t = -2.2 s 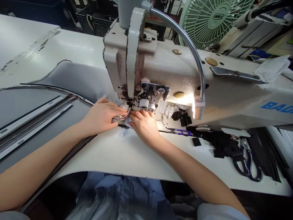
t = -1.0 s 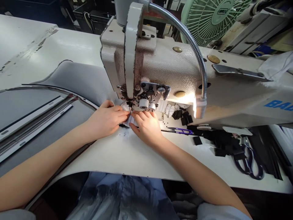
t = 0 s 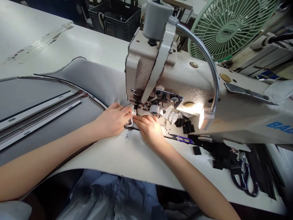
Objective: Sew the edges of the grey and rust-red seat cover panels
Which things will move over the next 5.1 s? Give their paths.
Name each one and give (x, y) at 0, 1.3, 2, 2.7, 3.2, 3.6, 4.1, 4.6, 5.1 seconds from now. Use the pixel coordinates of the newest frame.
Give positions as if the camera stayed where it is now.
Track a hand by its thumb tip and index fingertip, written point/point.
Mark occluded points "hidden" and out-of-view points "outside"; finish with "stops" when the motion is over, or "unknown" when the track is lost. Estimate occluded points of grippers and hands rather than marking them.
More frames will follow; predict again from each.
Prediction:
grey seat cover panel: (57, 111) (59, 110) (48, 111) (60, 158) (58, 157) (57, 158) (55, 161) (56, 161) (51, 168)
left hand: (121, 121)/(130, 117) (124, 118)/(127, 119) (125, 102)/(118, 103) (127, 112)/(127, 109) (128, 124)/(127, 123) (130, 123)/(131, 122) (127, 126)/(132, 123) (129, 126)/(132, 123) (130, 126)/(132, 126)
right hand: (138, 123)/(132, 119) (137, 120)/(135, 115) (120, 125)/(124, 119) (129, 137)/(124, 123) (137, 125)/(133, 116) (140, 126)/(136, 123) (139, 126)/(134, 124) (140, 126)/(135, 124) (142, 125)/(135, 124)

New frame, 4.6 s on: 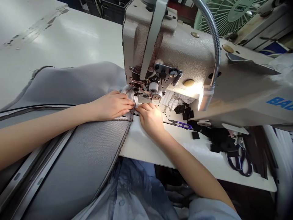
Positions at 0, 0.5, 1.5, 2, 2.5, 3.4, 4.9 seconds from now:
grey seat cover panel: (62, 138) (58, 144) (59, 146) (61, 145) (61, 140) (63, 138) (69, 118)
left hand: (130, 110)/(133, 109) (131, 110)/(133, 111) (130, 110)/(126, 112) (129, 108)/(133, 106) (129, 106)/(132, 107) (130, 103)/(134, 103) unknown
right hand: (141, 111)/(136, 111) (143, 111)/(136, 110) (137, 107)/(137, 109) (134, 108)/(134, 109) (132, 119)/(131, 112) (135, 113)/(133, 109) (117, 137)/(117, 139)

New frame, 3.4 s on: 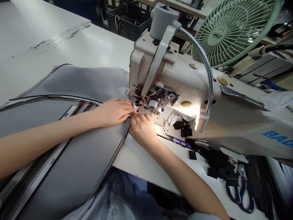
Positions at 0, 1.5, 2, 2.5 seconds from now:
grey seat cover panel: (60, 141) (70, 121) (88, 125) (95, 132)
right hand: (133, 124)/(132, 119) (112, 146)/(112, 148) unknown

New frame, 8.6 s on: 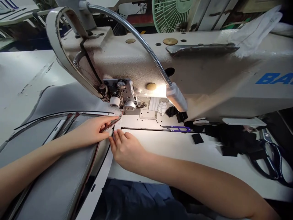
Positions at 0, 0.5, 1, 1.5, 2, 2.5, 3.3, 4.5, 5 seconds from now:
grey seat cover panel: (50, 153) (53, 151) (52, 152) (39, 154) (33, 157) (36, 150) (36, 155) (48, 145) (62, 127)
white plastic strip with black edge: (97, 186) (98, 186) (97, 187) (96, 191) (99, 192) (101, 192) (104, 202) (103, 199) (110, 179)
left hand: (108, 132)/(118, 118) (107, 132)/(117, 118) (109, 132)/(118, 118) (109, 132)/(120, 119) (114, 127)/(120, 120) (114, 125)/(119, 118) (115, 125)/(119, 118) (111, 134)/(118, 123) (117, 120)/(120, 114)
right hand: (114, 146)/(111, 136) (114, 147)/(111, 137) (114, 146)/(111, 137) (115, 145)/(114, 137) (117, 141)/(114, 133) (119, 138)/(117, 131) (117, 144)/(118, 139) (114, 170)/(114, 161) (118, 147)/(119, 144)

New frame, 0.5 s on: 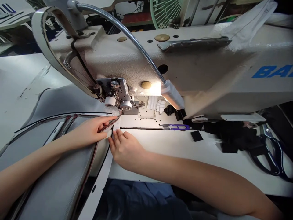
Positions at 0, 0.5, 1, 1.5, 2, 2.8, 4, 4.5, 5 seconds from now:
grey seat cover panel: (50, 153) (49, 154) (36, 156) (30, 159) (33, 152) (33, 157) (45, 147) (60, 129) (62, 137)
white plastic strip with black edge: (98, 186) (97, 188) (96, 192) (99, 192) (101, 192) (104, 202) (103, 199) (110, 179) (107, 201)
left hand: (105, 133)/(116, 118) (108, 132)/(116, 118) (108, 133)/(119, 119) (113, 127)/(119, 120) (113, 125)/(118, 118) (114, 125)/(118, 118) (110, 134)/(117, 123) (116, 120)/(119, 114) (98, 175)/(111, 153)
right hand: (113, 147)/(110, 137) (113, 146)/(110, 137) (114, 145)/(113, 137) (116, 141)/(113, 134) (118, 138)/(116, 131) (115, 144)/(117, 139) (114, 170)/(114, 161) (117, 147)/(118, 144) (114, 194)/(111, 176)

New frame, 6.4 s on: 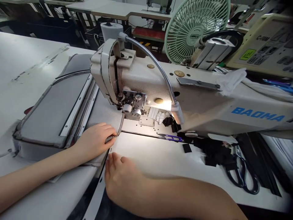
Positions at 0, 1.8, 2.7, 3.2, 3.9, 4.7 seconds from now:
grey seat cover panel: (78, 116) (77, 95) (74, 104) (58, 117) (57, 117) (60, 118)
white plastic strip with black edge: (102, 182) (99, 173) (103, 175) (101, 177) (101, 181) (103, 179)
left hand: (114, 136)/(114, 138) (113, 119)/(112, 120) (106, 122)/(118, 119) (116, 124)/(118, 123) (111, 132)/(112, 128) (110, 135)/(101, 140)

